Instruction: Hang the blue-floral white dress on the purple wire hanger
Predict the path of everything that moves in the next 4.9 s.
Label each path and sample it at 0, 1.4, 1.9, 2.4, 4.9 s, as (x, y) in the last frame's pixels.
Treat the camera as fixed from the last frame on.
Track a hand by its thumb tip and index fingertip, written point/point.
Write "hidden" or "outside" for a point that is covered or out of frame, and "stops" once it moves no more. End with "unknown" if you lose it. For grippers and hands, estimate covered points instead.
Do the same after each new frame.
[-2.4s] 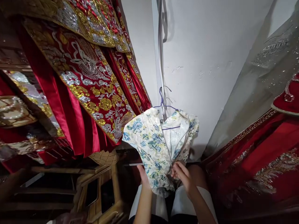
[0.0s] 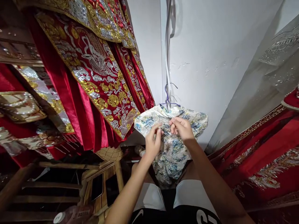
blue-floral white dress: (169, 142) (176, 155) (178, 171) (169, 152) (151, 169)
purple wire hanger: (168, 105) (168, 105) (168, 105) (168, 105) (135, 135)
left hand: (161, 130)/(162, 125) (187, 172)/(187, 177) (171, 160)/(165, 168) (146, 145)/(143, 147) (139, 105)/(146, 117)
right hand: (171, 118)/(170, 126) (184, 146)/(171, 152) (176, 156)/(178, 160) (185, 125)/(180, 123) (176, 144)/(167, 128)

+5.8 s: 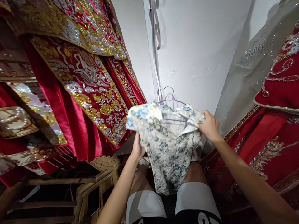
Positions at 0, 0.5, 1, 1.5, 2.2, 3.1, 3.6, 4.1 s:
blue-floral white dress: (166, 143) (161, 145) (161, 145) (160, 146) (164, 140) (165, 138) (172, 140) (173, 166)
purple wire hanger: (173, 107) (163, 115) stops
left hand: (139, 131)/(151, 131) (156, 164)/(152, 158) (166, 171)/(162, 161) (152, 167)/(141, 164) (174, 173)/(176, 178) (128, 117)/(130, 119) (144, 148)/(145, 149) (172, 154)/(174, 155)
right hand: (195, 121)/(198, 117) (169, 167)/(164, 151) (171, 160)/(174, 166) (170, 166)/(174, 175) (171, 127)/(173, 132) (170, 140)/(175, 145) (181, 156)/(183, 163) unknown

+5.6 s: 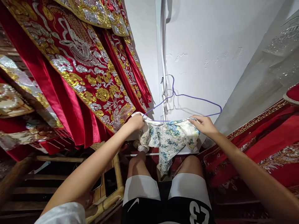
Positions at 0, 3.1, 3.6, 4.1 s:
blue-floral white dress: (169, 140) (158, 137) stops
right hand: (190, 120)/(187, 122) (179, 153)/(175, 151) (166, 157)/(168, 165) (165, 158)/(168, 162)

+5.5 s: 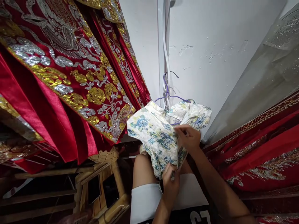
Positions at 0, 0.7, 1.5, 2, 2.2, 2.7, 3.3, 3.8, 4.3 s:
blue-floral white dress: (164, 136) (165, 128) (169, 134) (160, 126) (167, 127) (172, 140) (172, 162) (178, 171) (163, 148)
left hand: (178, 169)/(178, 176) (169, 148)/(170, 146) (165, 112)/(164, 116) (122, 102)/(124, 106) (125, 120)/(126, 120) (152, 144)/(152, 145) (197, 171)/(193, 152) (170, 171)/(178, 167) (143, 153)/(145, 153)
right hand: (175, 129)/(175, 132) (174, 117)/(172, 120) (165, 119)/(164, 121) (164, 135)/(168, 139) (173, 138)/(177, 143) (185, 158)/(192, 165) (197, 149)/(183, 156) (176, 185)/(185, 178) (179, 124)/(174, 115)

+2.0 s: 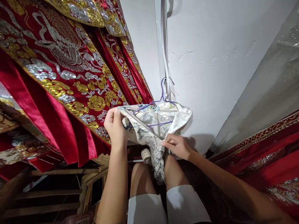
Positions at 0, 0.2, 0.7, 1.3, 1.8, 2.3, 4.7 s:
blue-floral white dress: (159, 132) (167, 133) (173, 146) (171, 170) (177, 181) (163, 154) (165, 136)
left hand: (121, 108)/(124, 111) (126, 124)/(128, 124) (153, 149)/(152, 150) (197, 183)/(193, 161) (169, 179)/(177, 176) (143, 158)/(145, 158) (137, 120)/(136, 123)
right hand: (163, 141)/(167, 145) (171, 144)/(176, 150) (185, 167)/(194, 175) (199, 158)/(183, 165) (172, 197)/(183, 190) (180, 129)/(176, 120) (205, 117)/(198, 122)

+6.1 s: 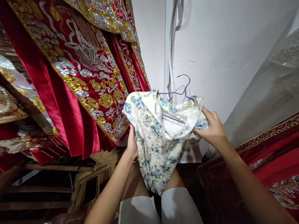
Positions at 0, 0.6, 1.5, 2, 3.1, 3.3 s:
blue-floral white dress: (160, 137) (160, 143) (161, 144) (160, 143) (165, 137) (166, 136)
purple wire hanger: (180, 103) (172, 110) stops
right hand: (193, 125)/(198, 107) (178, 160)/(177, 157) (173, 162)/(176, 173) (181, 162)/(185, 173) (184, 118)/(183, 124) (180, 123)/(178, 131)

